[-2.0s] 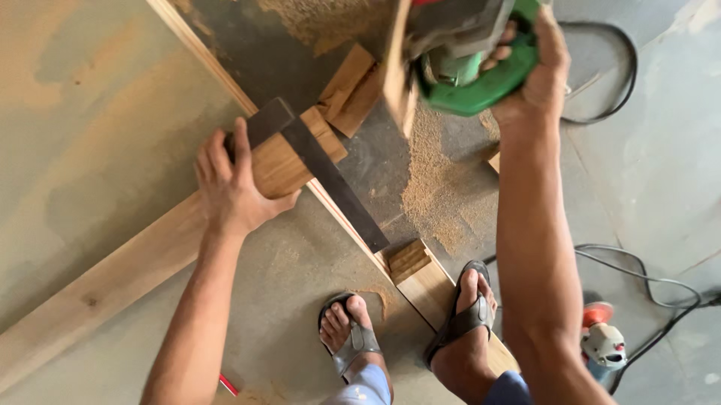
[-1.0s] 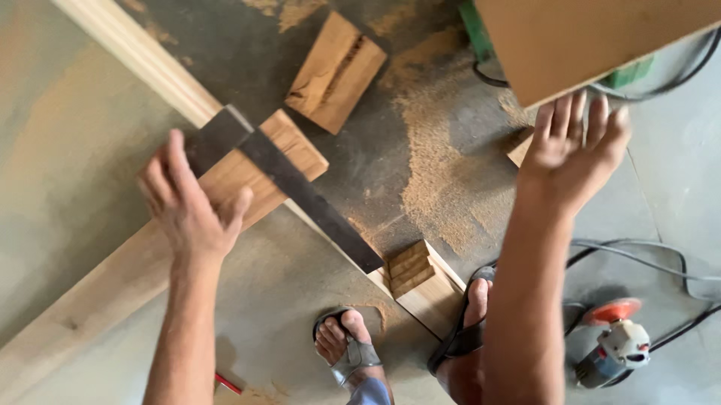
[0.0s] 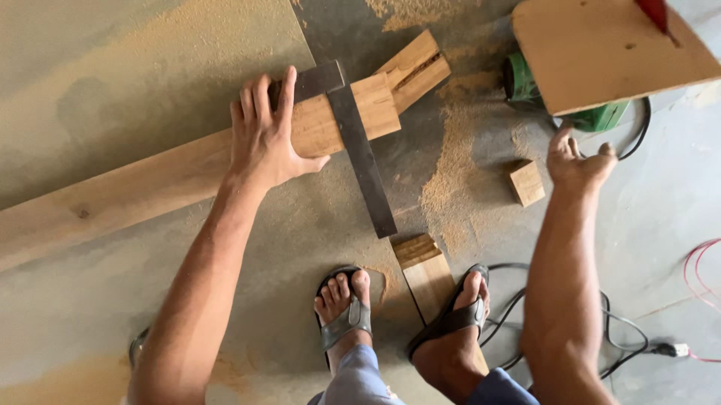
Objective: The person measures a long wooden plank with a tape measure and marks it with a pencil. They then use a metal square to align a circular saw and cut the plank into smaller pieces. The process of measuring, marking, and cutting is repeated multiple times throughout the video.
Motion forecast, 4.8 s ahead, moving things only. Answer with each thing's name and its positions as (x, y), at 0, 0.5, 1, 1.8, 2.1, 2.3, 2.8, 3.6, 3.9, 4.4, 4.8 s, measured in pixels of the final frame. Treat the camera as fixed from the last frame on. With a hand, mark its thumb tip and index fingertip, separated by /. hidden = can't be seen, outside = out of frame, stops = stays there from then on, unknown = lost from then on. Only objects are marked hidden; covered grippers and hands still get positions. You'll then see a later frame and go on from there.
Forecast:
green circular saw: (597, 68) (615, 41) (468, 126) (427, 154) (425, 148) (420, 140) (410, 118) (401, 86) (395, 64) (434, 100) (498, 104)
long wooden plank: (191, 174) (202, 164) (198, 167) (192, 166) (189, 167) (186, 167) (183, 172) (182, 174) (184, 176) (153, 192) (151, 158)
metal try square: (349, 124) (350, 123) (337, 121) (339, 123) (339, 122) (338, 124) (337, 124) (337, 123) (338, 124) (331, 136) (390, 122)
left hand: (321, 162)/(288, 72) (323, 161)/(297, 70) (323, 154)/(291, 69) (321, 151)/(288, 63) (323, 153)/(291, 66) (322, 152)/(289, 65) (321, 158)/(289, 69) (319, 158)/(290, 70) (322, 159)/(289, 72) (331, 148)/(286, 60) (380, 142)/(346, 53)
right hand: (610, 142)/(571, 133) (659, 53)/(665, 42) (517, 126)/(514, 115) (450, 170)/(454, 169) (446, 165)/(450, 167) (443, 156)/(448, 159) (434, 124)/(439, 126) (423, 84)/(426, 94) (421, 48)/(423, 63) (462, 54)/(455, 53) (491, 96)/(480, 91)

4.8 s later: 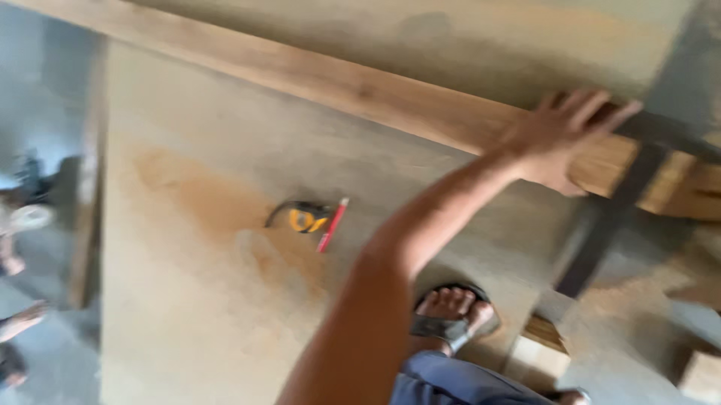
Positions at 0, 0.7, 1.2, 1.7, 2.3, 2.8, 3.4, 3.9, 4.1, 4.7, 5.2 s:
long wooden plank: (360, 92) (382, 119) (393, 115) (393, 115) (392, 115) (419, 105) (410, 112) (393, 126) (408, 126) (440, 135) (448, 102)
metal try square: (633, 182) (584, 155) (486, 221) (447, 204) (428, 216) stops
wood block with dark crack: (665, 148) (665, 148) (665, 148) (692, 119) outside stops
left hand: (583, 192)/(632, 101) (559, 119)/(551, 79) (436, 210)/(417, 194) (398, 215)/(379, 199) (416, 132)/(388, 75) (380, 131)/(374, 100) (389, 138)/(383, 89) (432, 140)/(430, 117) (424, 169)/(408, 122) (371, 137)/(363, 115) (381, 112)/(375, 81)
right hand: outside/(709, 205) outside (681, 204)/(680, 198) (625, 152)/(665, 118) (652, 98)/(625, 134) (688, 131)/(711, 98) (678, 144)/(683, 117) outside outside outside outside

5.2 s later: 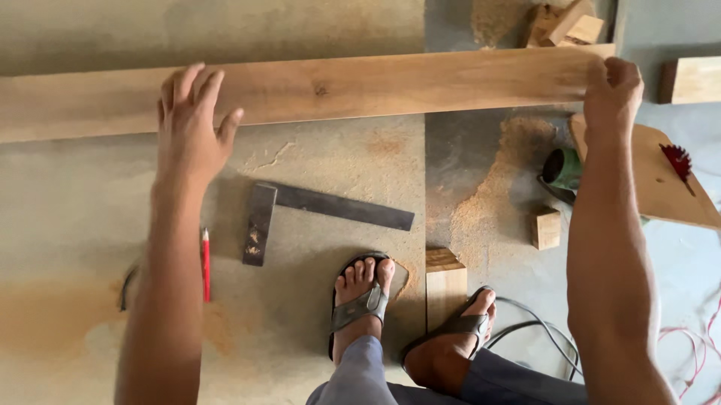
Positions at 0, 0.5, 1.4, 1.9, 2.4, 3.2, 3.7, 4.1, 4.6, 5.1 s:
long wooden plank: (310, 90) (314, 107) stops
yellow tape measure: (189, 264) (197, 253) (263, 214) (325, 174) (308, 126) (280, 109) stops
red pencil: (206, 266) (206, 266) (286, 164) (438, 132) (655, 65) (690, 91) (440, 122) (436, 105) stops
left hand: (235, 115)/(215, 80) (218, 250)/(181, 229) (290, 204)/(281, 199) (344, 182)/(326, 156) (316, 129)/(309, 101) (299, 122)/(302, 105) stops
right hand: (597, 63)/(612, 56) (260, 247)/(244, 240) (300, 178)/(297, 167) (432, 157)/(429, 150) (607, 86)/(612, 83) (658, 81)/(634, 69) (408, 115)/(400, 110) (407, 106)/(402, 98) stops

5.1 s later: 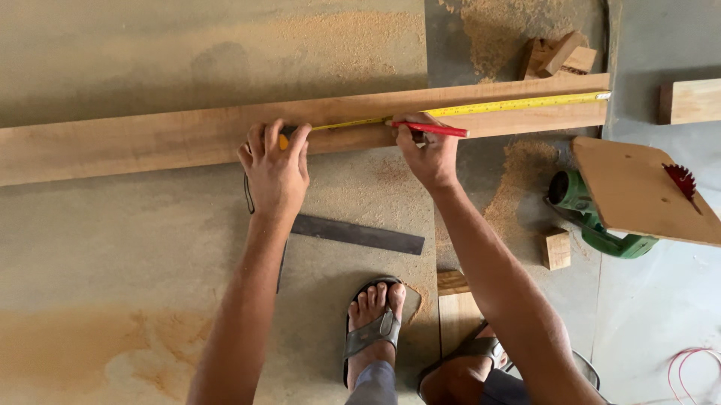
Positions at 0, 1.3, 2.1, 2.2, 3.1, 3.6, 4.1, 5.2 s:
long wooden plank: (313, 126) (313, 126) (313, 126) (313, 126) (313, 126) (313, 126) (356, 123) (421, 100)
metal try square: (335, 231) (335, 231) (335, 231) (335, 231) (318, 231) (359, 135) (470, 107) (458, 103)
yellow tape measure: (284, 137) (286, 136) (298, 143) (306, 152) (221, 260) stops
red pencil: (429, 128) (435, 128) (439, 144) (397, 178) (322, 284) stops
left hand: (304, 146)/(305, 127) (305, 145)/(305, 128) (307, 150)/(307, 125) (314, 156)/(311, 122) (287, 256)/(260, 251) (311, 157)/(270, 82) (345, 164)/(314, 93) (424, 75)/(422, 42)
right hand: (402, 126)/(398, 120) (406, 130)/(401, 124) (408, 165)/(399, 169) (380, 204)/(376, 210) (350, 256)/(358, 222) (369, 203)/(373, 202) (458, 166)/(456, 178) (473, 147)/(483, 124)

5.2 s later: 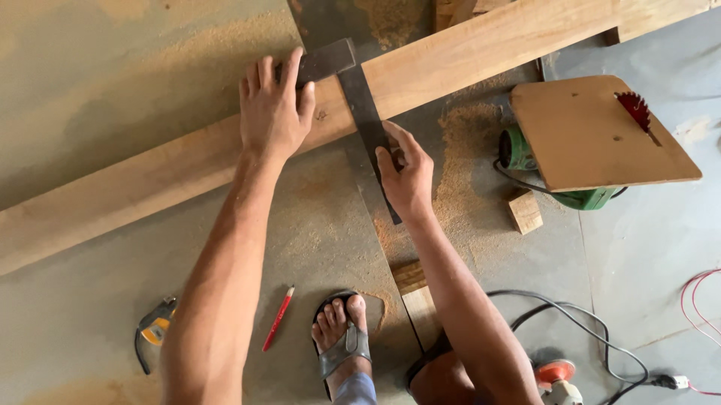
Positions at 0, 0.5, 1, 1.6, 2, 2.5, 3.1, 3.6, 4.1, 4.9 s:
green circular saw: (591, 141) (591, 141) (591, 141) (591, 141) (578, 142) outside (467, 160) (452, 155) (449, 137) (439, 109)
long wooden plank: (310, 115) (323, 114) (321, 114) (309, 112) (312, 110) (299, 113) (286, 118) (285, 125) (271, 130) (263, 132)
left hand: (309, 86)/(295, 52) (307, 87)/(296, 52) (331, 114)/(296, 50) (332, 144)/(308, 49) (336, 141)/(315, 47) (332, 142)/(309, 49) (324, 151)/(302, 56) stops
right hand: (383, 150)/(387, 123) (383, 150)/(386, 122) (384, 150)/(388, 122) (485, 179)/(476, 169) (592, 185)/(582, 170) outside (493, 177)/(500, 162) (469, 172)/(471, 164) (463, 154)/(468, 148) (454, 114)/(457, 114)

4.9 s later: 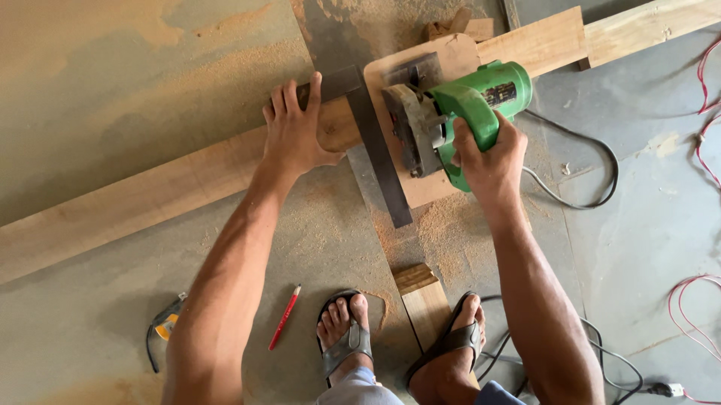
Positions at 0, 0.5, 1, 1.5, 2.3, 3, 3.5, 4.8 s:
green circular saw: (444, 117) (438, 99) (432, 73) (497, 130) (605, 168) (613, 173) stops
long wooden plank: (282, 146) (278, 147) (187, 183) (213, 183) (213, 197) (204, 181) (188, 174) (166, 198)
metal try square: (367, 126) (369, 128) (371, 128) (368, 130) (371, 129) (355, 117) (353, 123) (364, 133)
short wooden board: hidden hidden (520, 84) (520, 84) (520, 84) (488, 46) outside (306, 33)
left hand: (340, 162)/(315, 78) (340, 163)/(316, 79) (340, 165)/(317, 80) (339, 163)/(316, 79) (337, 118)/(303, 82) (323, 112)/(285, 102) (321, 113)/(285, 99) (324, 137)/(288, 96)
right hand: (458, 120)/(460, 120) (454, 96)/(456, 108) (450, 57)/(448, 73) (558, 116)/(542, 116) (638, 210)/(620, 192) (458, 55)/(496, 87) outside (376, 179)/(383, 184)

